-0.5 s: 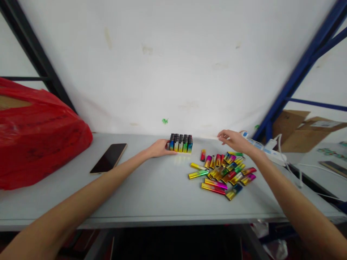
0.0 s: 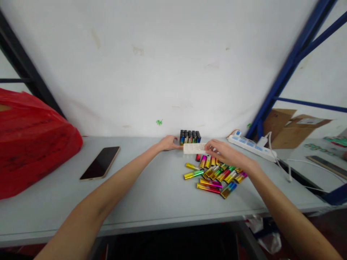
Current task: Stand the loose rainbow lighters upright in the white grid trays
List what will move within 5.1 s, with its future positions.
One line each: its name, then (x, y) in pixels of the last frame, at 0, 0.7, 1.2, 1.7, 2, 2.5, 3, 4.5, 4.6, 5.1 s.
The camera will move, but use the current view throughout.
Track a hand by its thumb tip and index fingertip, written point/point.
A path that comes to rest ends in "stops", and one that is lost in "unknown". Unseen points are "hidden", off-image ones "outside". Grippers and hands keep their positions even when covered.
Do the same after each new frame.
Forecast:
white grid tray: (194, 148) (176, 154) (175, 157) (175, 158) (172, 160) (177, 161) stops
red and gold lighter: (198, 157) (198, 155) (195, 148) (187, 142) (191, 146) (184, 148) (171, 151) (168, 150) stops
left hand: (184, 148)/(178, 142) (168, 163)/(167, 148) (169, 165)/(165, 156) (170, 166)/(165, 158) (167, 168)/(165, 156) (170, 172)/(168, 157) (169, 171)/(169, 157) stops
right hand: (207, 151)/(206, 152) (199, 153)/(194, 153) (194, 151)/(193, 148) (180, 140)/(185, 148) (184, 145)/(191, 153) (178, 148)/(184, 154) (170, 152)/(173, 154) (187, 148)/(189, 145) (186, 148)/(185, 143) (180, 149)/(188, 157)

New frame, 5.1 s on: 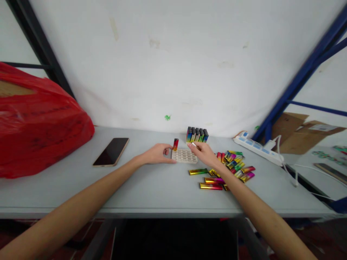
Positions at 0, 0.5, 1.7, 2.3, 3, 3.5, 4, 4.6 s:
silver and gold lighter: (194, 145) (196, 145) (180, 148) (176, 147) stops
magenta and gold lighter: (210, 156) (210, 156) (210, 156) (205, 149) (199, 141) (195, 147) (196, 147) (185, 151)
right hand: (188, 144)/(195, 153) (190, 142)/(199, 150) (176, 149)/(179, 151) (193, 145)/(197, 146) (195, 141)/(195, 145) (191, 138)/(195, 152) (193, 138)/(194, 150) (180, 147)/(184, 151)

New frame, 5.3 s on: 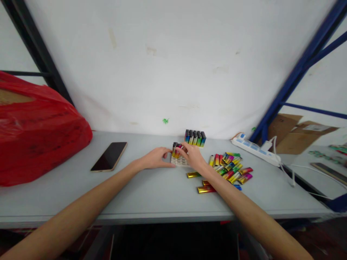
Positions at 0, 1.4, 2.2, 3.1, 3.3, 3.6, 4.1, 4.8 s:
green and gold lighter: (195, 175) (196, 174) (191, 141) (186, 147) (182, 153) (178, 155) (175, 154) (175, 154)
red and gold lighter: (208, 189) (208, 189) (208, 189) (208, 189) (208, 189) (208, 189) (208, 189) (202, 177)
right hand: (175, 150)/(177, 151) (198, 177)/(197, 172) (190, 131)/(187, 137) (181, 146)/(185, 153) (178, 149)/(183, 156) (173, 154)/(177, 158) (188, 167)/(190, 167) (210, 182)/(206, 176)

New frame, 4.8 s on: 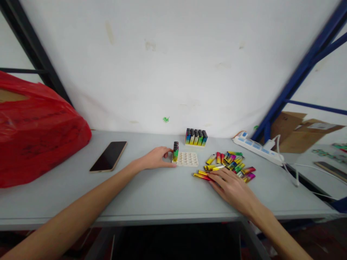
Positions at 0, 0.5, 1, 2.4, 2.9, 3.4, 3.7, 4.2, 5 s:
red and gold lighter: (204, 177) (201, 159) (191, 142) (177, 155) (172, 157) stops
silver and gold lighter: (211, 159) (211, 159) (211, 159) (211, 159) (211, 159) (211, 159) (204, 149) (200, 141) (187, 152)
right hand: (211, 182)/(207, 176) (208, 157)/(206, 158) (189, 134)/(190, 137) (176, 150)/(180, 154) (178, 150)/(184, 155) (207, 150)/(212, 151) (203, 152)/(203, 147) (195, 137)/(197, 145) (184, 146)/(189, 153)

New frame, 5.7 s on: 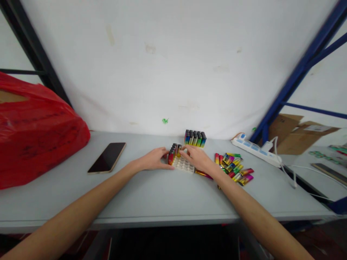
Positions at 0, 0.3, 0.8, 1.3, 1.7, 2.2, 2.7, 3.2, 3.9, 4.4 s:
red and gold lighter: (217, 158) (218, 160) (199, 145) (195, 148) (193, 149) (187, 148) (180, 153) stops
green and gold lighter: hidden hidden hidden hidden hidden hidden hidden (234, 155) (229, 152) (216, 139)
right hand: (180, 152)/(183, 152) (211, 151)/(215, 150) (197, 147)/(197, 151) (193, 138)/(196, 154) (190, 143)/(195, 153) (182, 149)/(183, 152) (178, 151)/(183, 154) (182, 149)/(188, 154) (230, 156)/(229, 155) (215, 140)/(215, 139)

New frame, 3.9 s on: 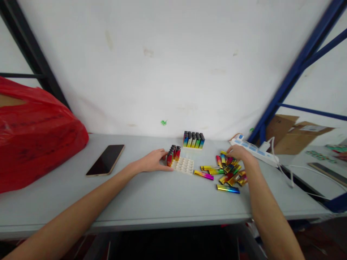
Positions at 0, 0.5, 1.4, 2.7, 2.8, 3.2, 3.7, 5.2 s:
green and gold lighter: (228, 153) (215, 140) (193, 150) (178, 155) stops
magenta and gold lighter: hidden hidden (227, 163) (227, 163) (227, 163) (227, 163) (227, 162) (194, 151)
right hand: (228, 156)/(227, 156) (213, 141)/(213, 140) (186, 147)/(194, 156) (174, 158)/(178, 157) (174, 158)/(182, 160) (213, 148)/(215, 149) (226, 158)/(227, 156) (187, 148)/(195, 156)

